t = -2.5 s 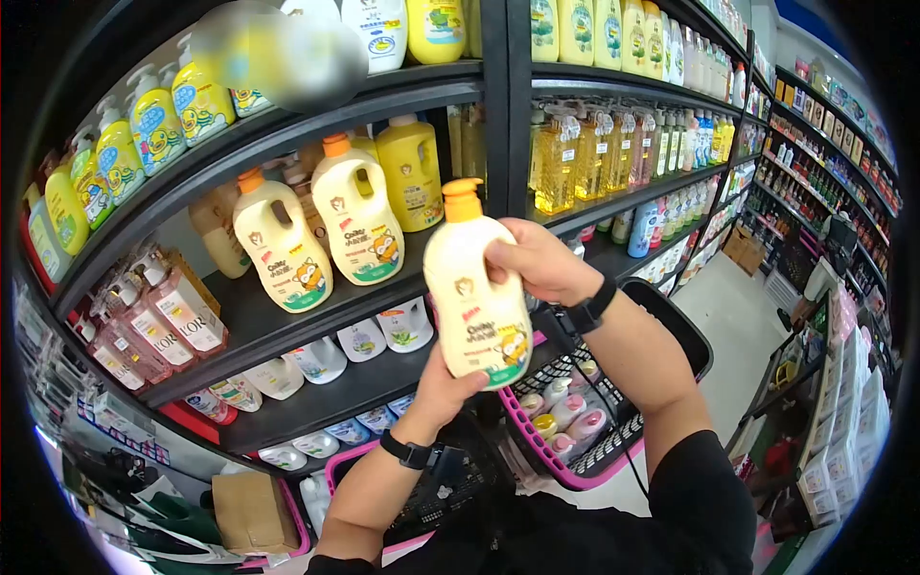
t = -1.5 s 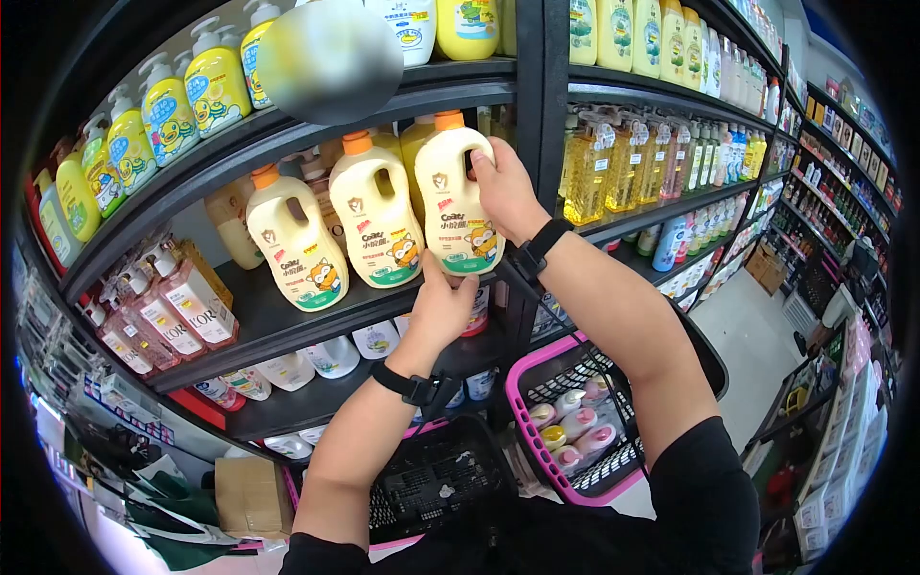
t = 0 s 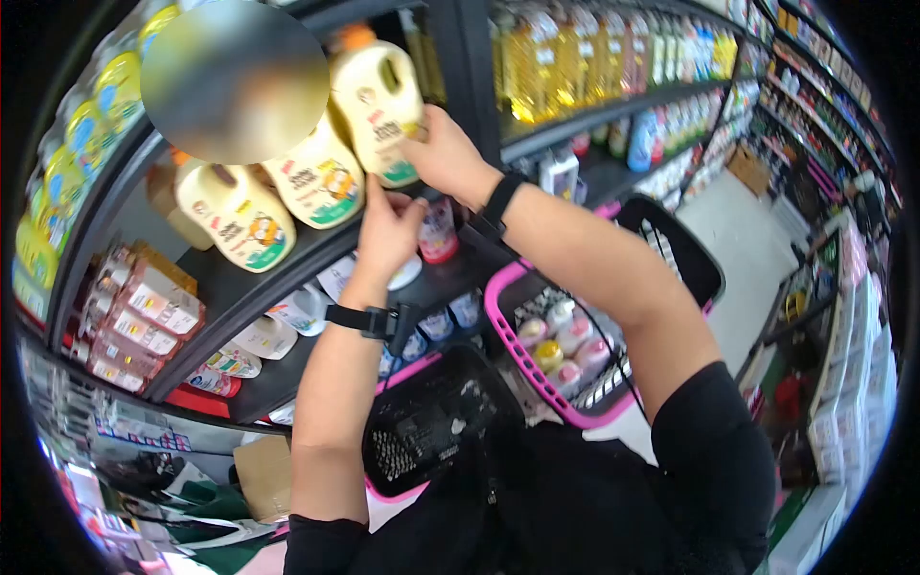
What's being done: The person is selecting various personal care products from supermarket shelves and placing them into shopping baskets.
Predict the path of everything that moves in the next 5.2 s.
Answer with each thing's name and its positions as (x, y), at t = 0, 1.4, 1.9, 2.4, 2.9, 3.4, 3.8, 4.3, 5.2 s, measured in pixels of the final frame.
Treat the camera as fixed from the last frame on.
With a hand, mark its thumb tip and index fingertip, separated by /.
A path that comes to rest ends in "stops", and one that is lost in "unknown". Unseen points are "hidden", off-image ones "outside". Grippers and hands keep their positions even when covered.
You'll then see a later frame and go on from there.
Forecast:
cream baby wash jug with orange pump: (378, 109) hidden hidden (394, 142) stops
pink floral bottle with gold pump: hidden (591, 292) (589, 294) (609, 272) (485, 298) (396, 283) (403, 262) (429, 252) (445, 242)
left hand: (424, 205)/(370, 175) (554, 365)/(556, 350) (549, 365)/(551, 350) (554, 367)/(551, 330) (504, 348)/(485, 308) (429, 308)/(405, 286) (434, 293)/(417, 270) (443, 287)/(427, 260) (453, 299)/(427, 277)
right hand: (400, 138)/(406, 120) (588, 296)/(586, 285) (589, 292)/(595, 286) (622, 253)/(638, 247) (502, 257)/(527, 238) (403, 270)/(414, 253) (401, 248)/(411, 230) (477, 267)/(460, 234) (586, 320)/(585, 305)

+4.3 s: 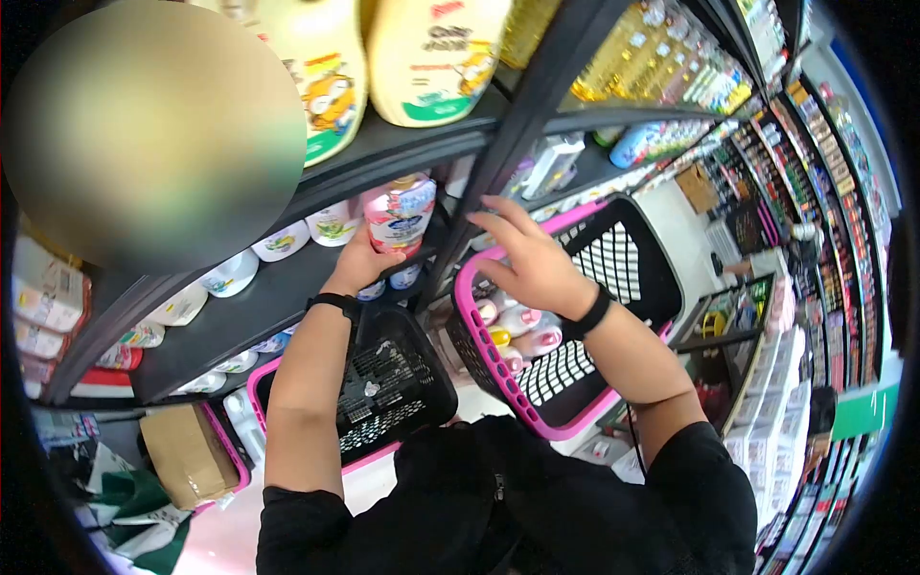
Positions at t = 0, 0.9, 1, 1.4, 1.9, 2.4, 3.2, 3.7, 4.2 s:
pink floral bottle with gold pump: (400, 214) (421, 207) stops
white bottle with white pump: (512, 297) (512, 297) (512, 297) (510, 300) (506, 302) (568, 288) (328, 275) (329, 257) (348, 239)
left hand: (402, 257)/(385, 218) (411, 272)/(382, 240) (418, 308)/(392, 281) (462, 406)/(451, 394) (448, 431)/(435, 424) (440, 390)/(430, 371) (344, 299)/(326, 263) (349, 278)/(330, 247) (352, 273)/(339, 248)
right hand: (486, 264)/(476, 216) (544, 313)/(543, 295) (537, 310)/(536, 290) (514, 303)/(516, 286) (508, 305)/(511, 290) (587, 268)/(603, 257) (332, 267)/(346, 243) (324, 243)/(340, 226) (530, 287)/(531, 264)

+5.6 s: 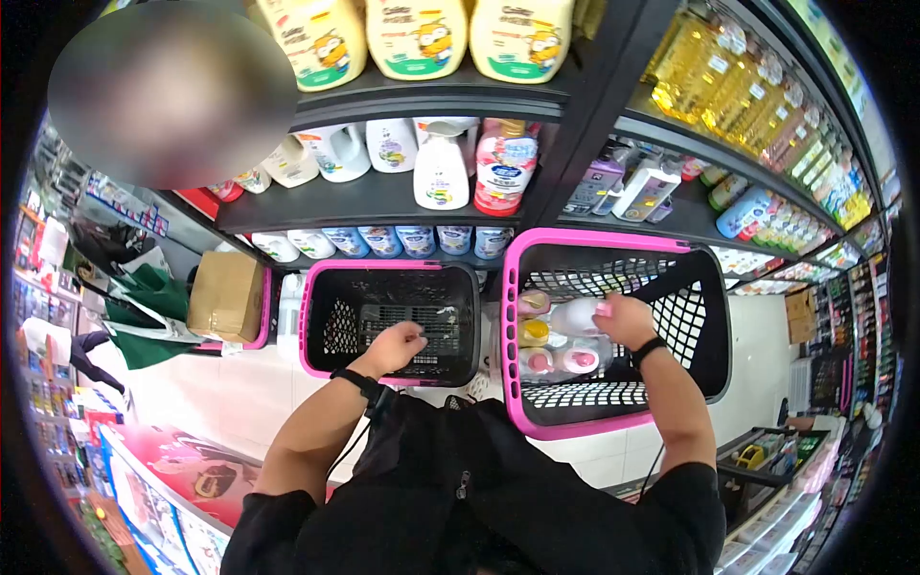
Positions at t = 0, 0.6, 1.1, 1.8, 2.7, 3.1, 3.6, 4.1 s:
white bottle with pink pump: (579, 316) (432, 238) (366, 192) (376, 170) (387, 177) stops
left hand: (424, 343)/(418, 334) (406, 305)/(407, 253) (353, 225)/(341, 187) (381, 205)/(369, 175) (430, 299)/(424, 273) (454, 354)/(453, 338) (459, 365)/(457, 349) (452, 363)/(450, 347)
right hand: (598, 318)/(611, 307) (438, 211)/(476, 184) (337, 174)/(363, 162) (354, 176)/(375, 152) (549, 365)/(548, 354) (538, 376)/(532, 358) (545, 355)/(549, 340) (533, 337)/(536, 319)

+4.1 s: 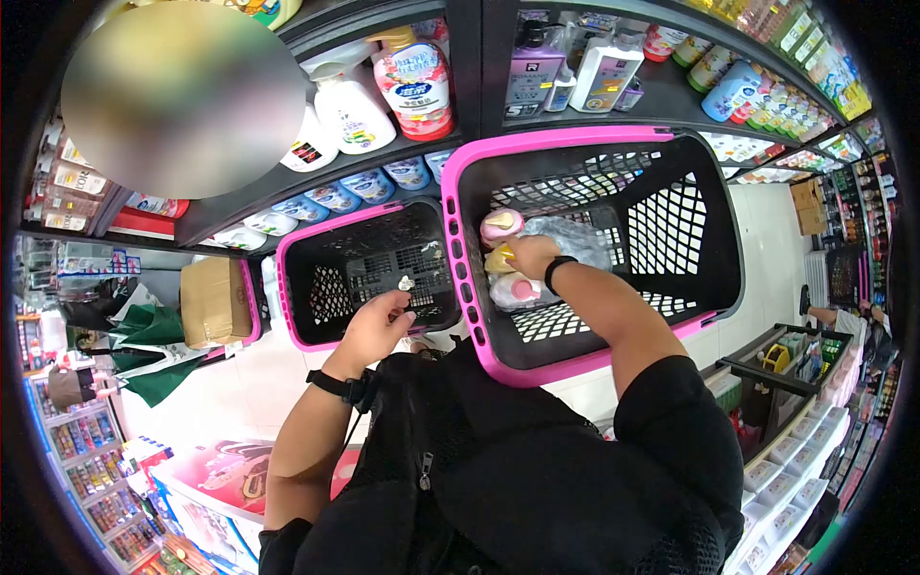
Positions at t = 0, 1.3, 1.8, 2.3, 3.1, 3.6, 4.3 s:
yellow pump bottle: (502, 259) (200, 200) (217, 172) (239, 159) stops
pale pink bottle with pink pump: hidden hidden hidden hidden (565, 275) (564, 267) (563, 235)
left hand: (410, 318)/(405, 299) (234, 223)/(220, 197) (247, 187)/(237, 164) (252, 195)/(240, 173) (419, 292)/(422, 269) (421, 315)/(420, 295) (434, 306)/(433, 280)
right hand: (508, 263)/(509, 242) (187, 193)/(196, 173) (193, 151)/(202, 137) (261, 231)/(265, 204) (567, 294)/(572, 274) (577, 254)/(578, 242) (584, 242)/(595, 224)

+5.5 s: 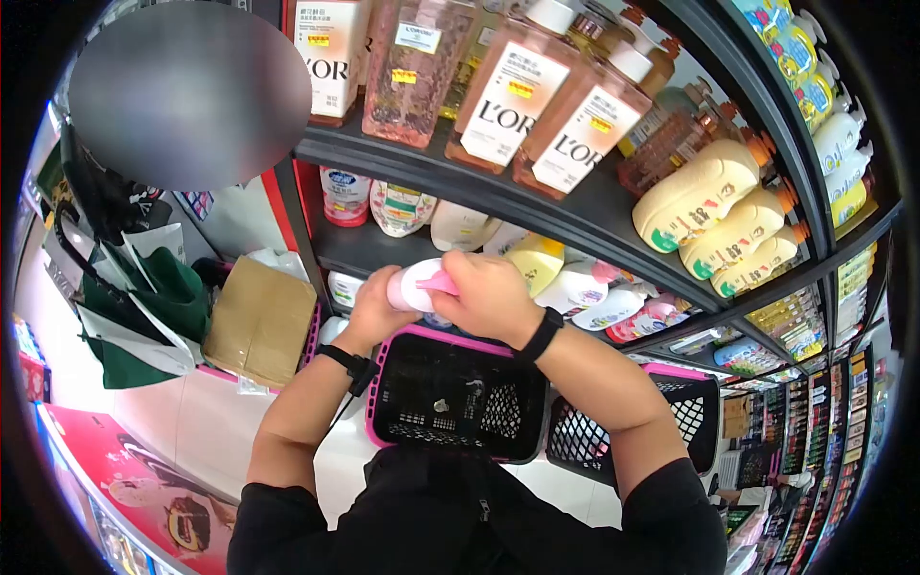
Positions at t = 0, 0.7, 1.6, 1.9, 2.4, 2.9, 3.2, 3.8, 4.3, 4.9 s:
pale pink bottle with pink pump: (418, 286) (402, 234) (412, 230) stops
white bottle with pink pump: (596, 447) (596, 447) (596, 447) (596, 447) (592, 442) (611, 442) (694, 420) (597, 359) (464, 272) (465, 252)
left hand: (416, 316)/(402, 271) (400, 272)/(392, 235) (419, 427)/(413, 419) (497, 434)/(487, 424) (482, 458)/(468, 448) (509, 447)/(496, 437) (536, 427)/(526, 413) (558, 386)/(554, 343) (460, 305)/(428, 278) (464, 283)/(432, 268)
right hand: (434, 293)/(454, 276) (402, 198)/(410, 184) (667, 412)/(672, 409) (615, 436)/(614, 428) (592, 457)/(592, 444) (611, 447)/(612, 435) (703, 421)/(709, 416) (634, 360)/(645, 343) (479, 262)/(493, 251) (468, 228)/(472, 228)

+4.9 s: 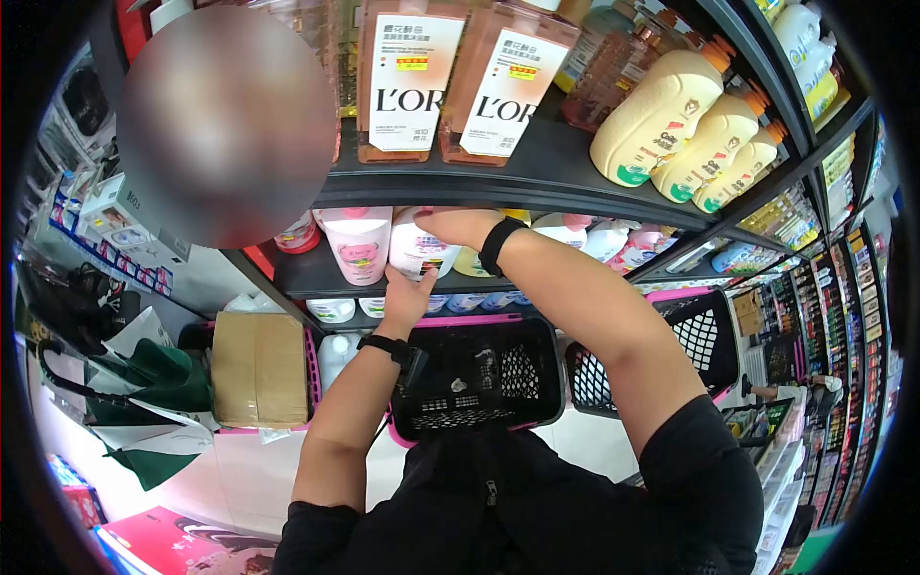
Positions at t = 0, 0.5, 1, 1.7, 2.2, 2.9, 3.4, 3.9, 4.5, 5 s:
pink floral bottle with gold pump: (629, 342) (629, 342) (629, 342) (612, 344) (651, 343) (591, 381) (303, 307) (281, 265) (291, 251) (284, 254)
left hand: (434, 272)/(399, 266) (420, 272)/(402, 264) (451, 369)/(451, 372) (497, 404)/(490, 403) (520, 400)/(515, 398) (534, 433)/(532, 389) (329, 329)/(296, 310) (323, 284)/(290, 277) (313, 272)/(289, 278) (307, 269)/(311, 266)
right hand: (419, 219)/(424, 217) (510, 335)/(515, 295) (675, 326)/(678, 319) (614, 343)/(616, 335) (663, 334)/(667, 332) (650, 366)/(659, 350) (288, 297)/(307, 278) (256, 249)/(273, 237) (272, 221)/(282, 216) (265, 227)/(267, 222)

